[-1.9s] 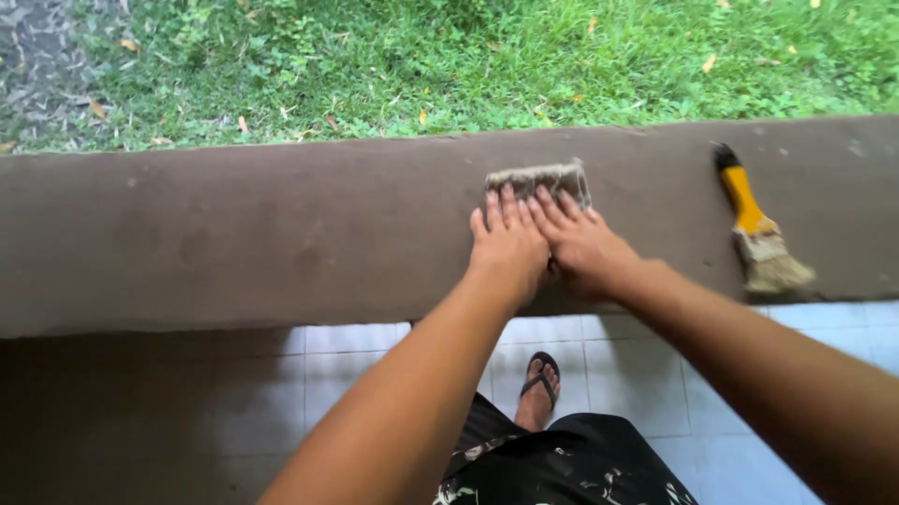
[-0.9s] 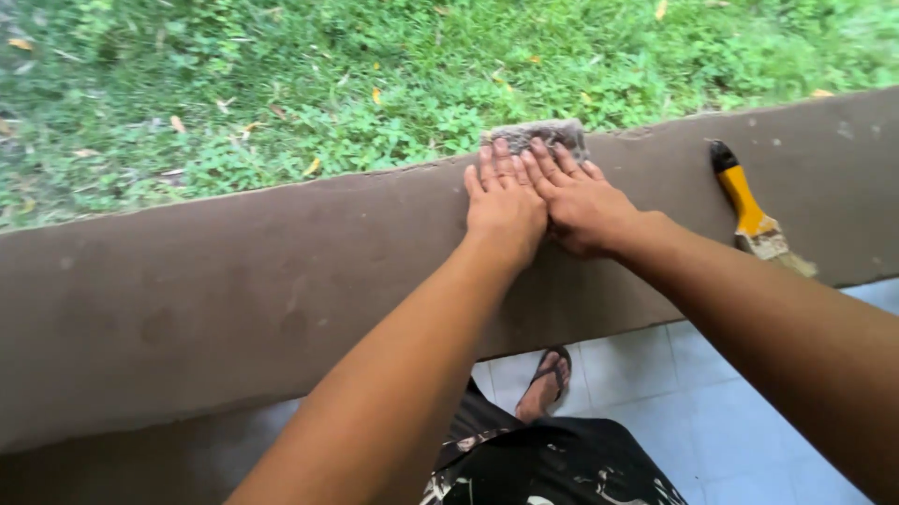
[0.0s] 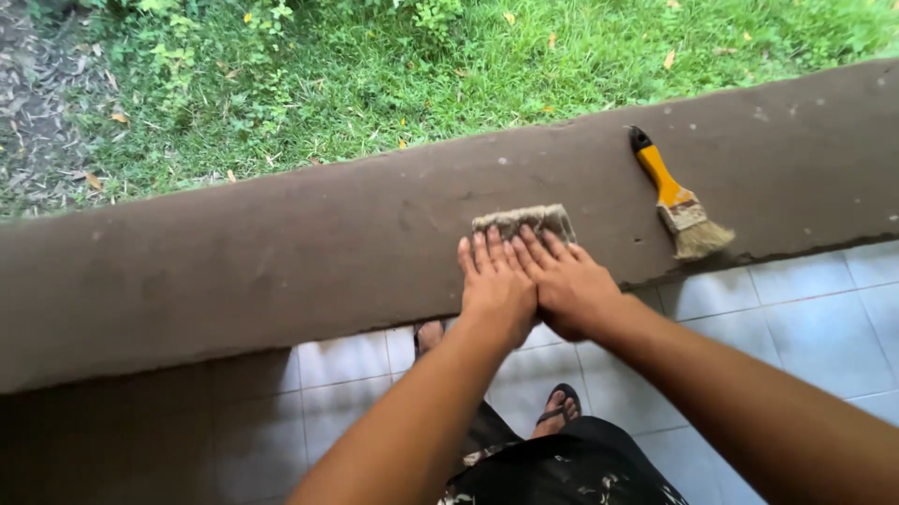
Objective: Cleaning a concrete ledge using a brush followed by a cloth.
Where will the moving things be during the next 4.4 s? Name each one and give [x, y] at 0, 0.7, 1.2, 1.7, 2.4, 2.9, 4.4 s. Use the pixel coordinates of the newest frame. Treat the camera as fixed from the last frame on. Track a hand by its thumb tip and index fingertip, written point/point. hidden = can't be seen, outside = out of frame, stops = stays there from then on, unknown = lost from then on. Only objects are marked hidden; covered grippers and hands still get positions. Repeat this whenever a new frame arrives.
folded grey-beige cloth: [524, 224] [516, 159] [545, 248] [519, 116] [449, 258] [364, 145] [292, 173]
left hand: [525, 294]/[507, 239] [502, 231]/[498, 175] [548, 334]/[525, 260] [507, 176]/[500, 125] [461, 327]/[435, 278] [374, 199]/[353, 169] [312, 228]/[287, 195]
right hand: [536, 297]/[514, 241] [544, 247]/[508, 179] [554, 330]/[536, 264] [535, 202]/[515, 139] [472, 328]/[443, 279] [393, 217]/[352, 174] [331, 231]/[292, 195]

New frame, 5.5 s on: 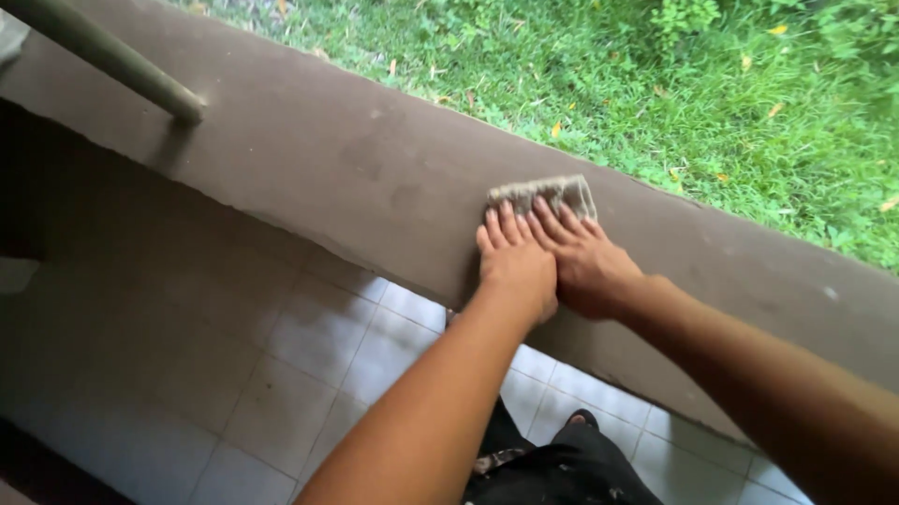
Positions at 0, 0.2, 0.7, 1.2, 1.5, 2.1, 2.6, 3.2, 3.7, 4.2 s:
folded grey-beige cloth: [542, 198] [530, 131] [545, 218] [551, 244] [529, 172] [535, 233] [523, 221] [497, 154] [534, 276] [502, 175]
left hand: [537, 285]/[522, 219] [526, 204]/[509, 145] [538, 297]/[523, 235] [542, 322]/[525, 259] [520, 246]/[505, 190] [526, 316]/[512, 247] [517, 301]/[498, 239] [491, 231]/[472, 168] [541, 368]/[513, 293] [496, 253]/[483, 194]
right hand: [546, 276]/[528, 220] [536, 210]/[510, 156] [547, 298]/[530, 239] [550, 325]/[534, 265] [531, 251]/[514, 192] [538, 314]/[519, 255] [525, 309]/[506, 245] [506, 237]/[484, 174] [543, 365]/[522, 300] [505, 255]/[488, 195]

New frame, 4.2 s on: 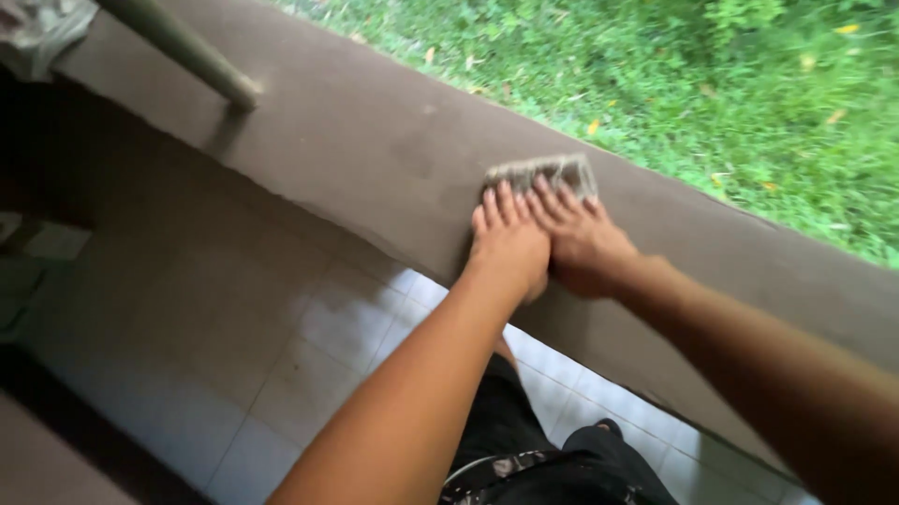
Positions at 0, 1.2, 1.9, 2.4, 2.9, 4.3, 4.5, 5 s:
folded grey-beige cloth: [541, 175] [563, 243] [552, 205] [588, 279] [535, 152] [545, 144] [540, 151] [559, 268]
left hand: [530, 256]/[519, 194] [553, 321]/[537, 263] [541, 287]/[531, 231] [585, 369]/[564, 298] [525, 225]/[513, 172] [531, 216]/[521, 160] [528, 237]/[517, 169] [565, 360]/[535, 284]
right hand: [539, 258]/[524, 196] [559, 327]/[543, 266] [558, 299]/[540, 230] [585, 365]/[567, 298] [538, 237]/[518, 174] [545, 226]/[528, 165] [542, 240]/[526, 174] [562, 354]/[544, 291]

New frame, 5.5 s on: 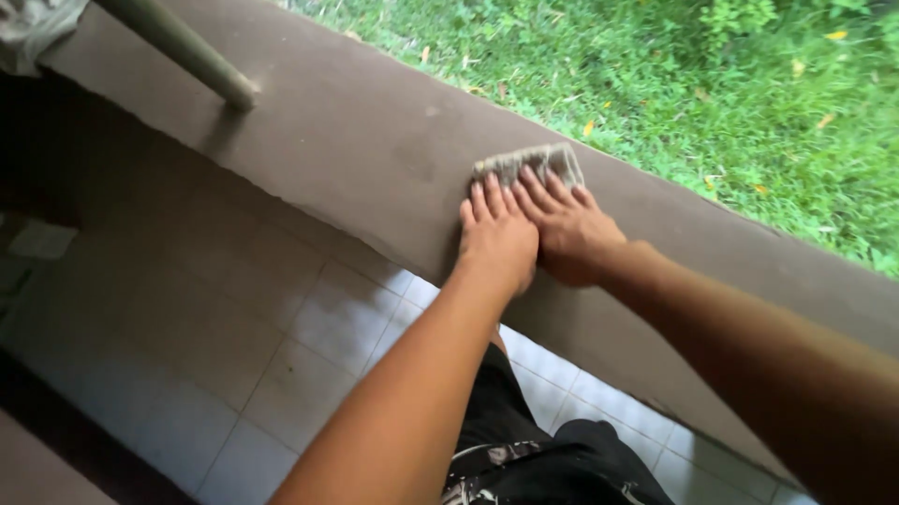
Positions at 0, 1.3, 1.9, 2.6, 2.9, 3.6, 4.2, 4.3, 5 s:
folded grey-beige cloth: [528, 167] [531, 201] [519, 188] [554, 230] [547, 136] [592, 276] [596, 208] [588, 177] [622, 279]
left hand: [517, 248]/[505, 190] [524, 277]/[509, 220] [515, 264]/[499, 207] [551, 306]/[535, 247] [535, 208]/[525, 150] [580, 347]/[570, 288] [574, 286]/[571, 223] [569, 255]/[565, 191] [609, 364]/[600, 296]
right hand: [531, 254]/[513, 191] [534, 284]/[518, 223] [534, 276]/[506, 211] [559, 314]/[542, 251] [547, 219]/[532, 156] [591, 363]/[579, 296] [589, 289]/[579, 227] [579, 263]/[573, 198] [619, 372]/[610, 302]

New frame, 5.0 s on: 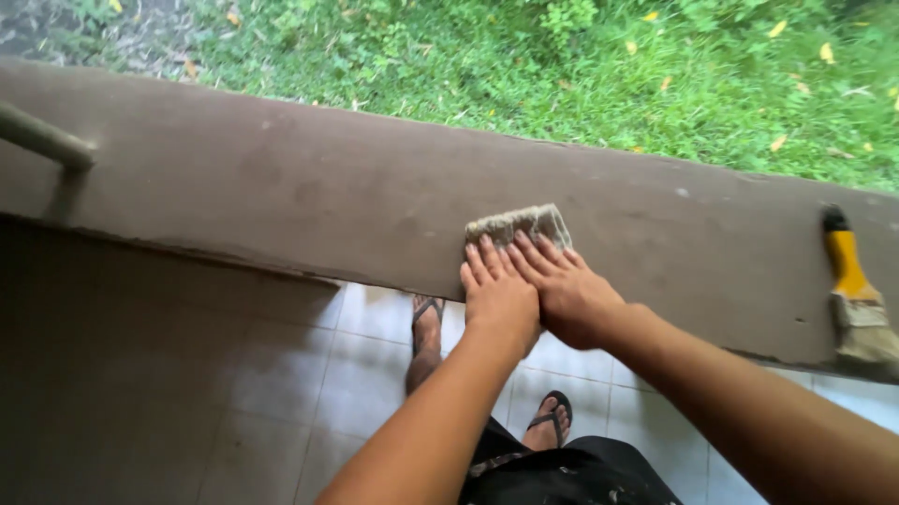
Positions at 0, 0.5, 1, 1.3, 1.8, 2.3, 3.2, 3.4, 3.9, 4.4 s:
folded grey-beige cloth: [517, 229] [503, 187] [472, 155] [510, 202] [521, 199] [494, 135] [537, 197] [520, 143] [527, 169] [558, 247]
left hand: [526, 306]/[504, 249] [504, 251]/[485, 205] [478, 220]/[460, 171] [517, 276]/[497, 220] [519, 262]/[505, 216] [492, 189]/[481, 149] [530, 262]/[517, 214] [511, 199]/[500, 156] [518, 228]/[508, 183] [556, 327]/[538, 258]
right hand: [535, 309]/[512, 251] [514, 257]/[492, 208] [491, 221]/[466, 173] [521, 288]/[503, 224] [524, 274]/[511, 219] [502, 200]/[486, 150] [533, 288]/[522, 216] [525, 213]/[508, 159] [529, 248]/[515, 188] [554, 322]/[545, 264]

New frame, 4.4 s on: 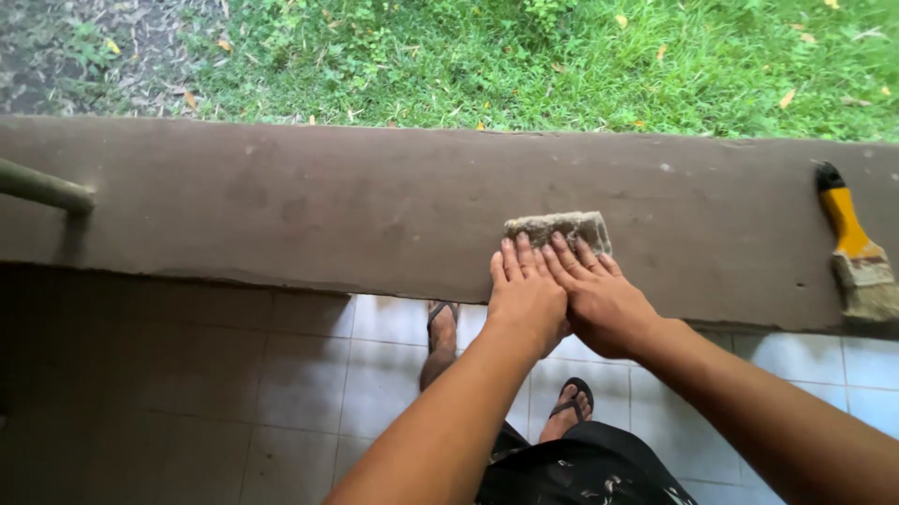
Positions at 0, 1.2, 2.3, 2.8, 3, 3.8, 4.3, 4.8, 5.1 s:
folded grey-beige cloth: [558, 233] [587, 242] [569, 158] [619, 227] [602, 187] [588, 199] [575, 202] [488, 116] [501, 161]
left hand: [564, 314]/[538, 246] [596, 335]/[566, 259] [558, 225]/[551, 175] [615, 300]/[598, 242] [592, 255]/[582, 204] [584, 268]/[570, 216] [577, 273]/[559, 220] [494, 174]/[477, 136] [508, 215]/[490, 180]
right hand: [562, 309]/[546, 252] [590, 332]/[572, 262] [572, 241]/[557, 180] [619, 301]/[603, 242] [598, 261]/[590, 203] [590, 290]/[576, 220] [591, 272]/[564, 221] [508, 182]/[479, 136] [522, 228]/[495, 180]

